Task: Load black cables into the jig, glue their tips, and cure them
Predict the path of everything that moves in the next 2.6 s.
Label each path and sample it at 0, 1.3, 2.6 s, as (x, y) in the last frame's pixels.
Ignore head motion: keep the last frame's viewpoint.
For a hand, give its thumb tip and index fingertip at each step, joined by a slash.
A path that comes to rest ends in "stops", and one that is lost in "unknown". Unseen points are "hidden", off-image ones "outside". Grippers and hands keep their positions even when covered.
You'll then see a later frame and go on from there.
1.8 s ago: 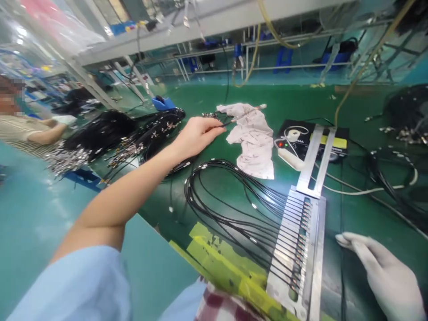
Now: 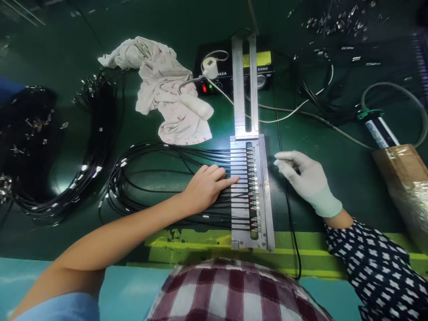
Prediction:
left hand: (224, 182)/(239, 178) (227, 219)/(234, 217) (220, 229)/(236, 218)
right hand: (280, 164)/(276, 159) (262, 175)/(259, 167) (261, 177)/(258, 168)

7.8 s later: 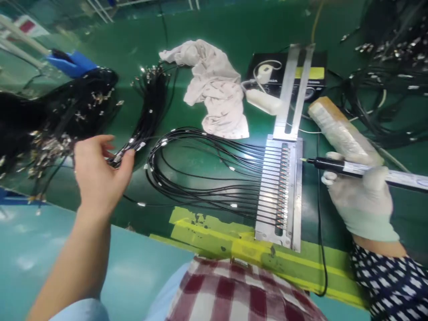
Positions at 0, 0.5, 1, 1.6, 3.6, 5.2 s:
pen-shaped glue applicator: (368, 172) (376, 209) (361, 216) (358, 216) (364, 214) (360, 213)
left hand: (132, 153)/(118, 138) (271, 191)/(278, 179) (269, 190)/(277, 177) (269, 190)/(277, 176) stops
right hand: (375, 164)/(351, 155) (325, 196)/(329, 181) (311, 202)/(314, 192) (310, 199)/(313, 191) (314, 198)/(316, 192) (310, 200)/(317, 187)

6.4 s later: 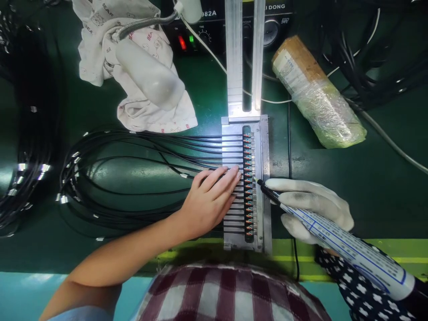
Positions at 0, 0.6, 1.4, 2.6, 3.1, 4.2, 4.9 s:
pen-shaped glue applicator: (342, 243) (359, 268) (340, 254) (340, 250) (346, 261) (342, 266) (339, 261)
left hand: (233, 194)/(240, 175) (233, 197)/(239, 178) (230, 206)/(239, 187) (228, 205)/(240, 186) (231, 205)/(239, 186) stops
right hand: (279, 210)/(283, 203) (291, 227)/(293, 216) (279, 216)/(281, 210) (275, 218)/(284, 209) (283, 222)/(287, 214) (277, 227)/(281, 221) (274, 224)/(282, 214)

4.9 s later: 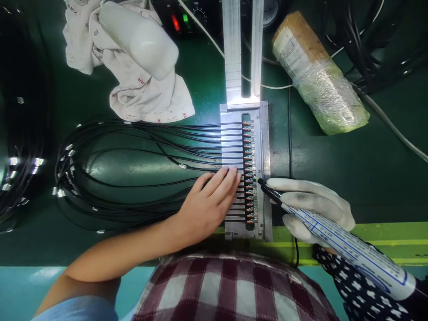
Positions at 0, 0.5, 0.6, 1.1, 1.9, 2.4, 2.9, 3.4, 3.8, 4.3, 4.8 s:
pen-shaped glue applicator: (341, 242) (352, 261) (355, 266) (340, 253) (342, 256) (341, 251) (341, 267) (342, 268) (342, 269) (343, 269) (339, 259)

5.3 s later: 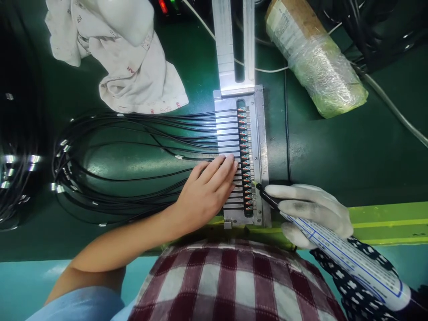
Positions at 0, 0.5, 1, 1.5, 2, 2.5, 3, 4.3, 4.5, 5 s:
pen-shaped glue applicator: (338, 251) (340, 252) (340, 252) (344, 256) (338, 260) (342, 263) (340, 261) (337, 269) stops
right hand: (280, 213)/(281, 211) (282, 216)/(283, 211) (281, 216)/(284, 212) (285, 220)/(286, 213) (281, 222)/(283, 218) (283, 224)/(284, 219) (281, 223)/(283, 217) (283, 227)/(283, 226) stops

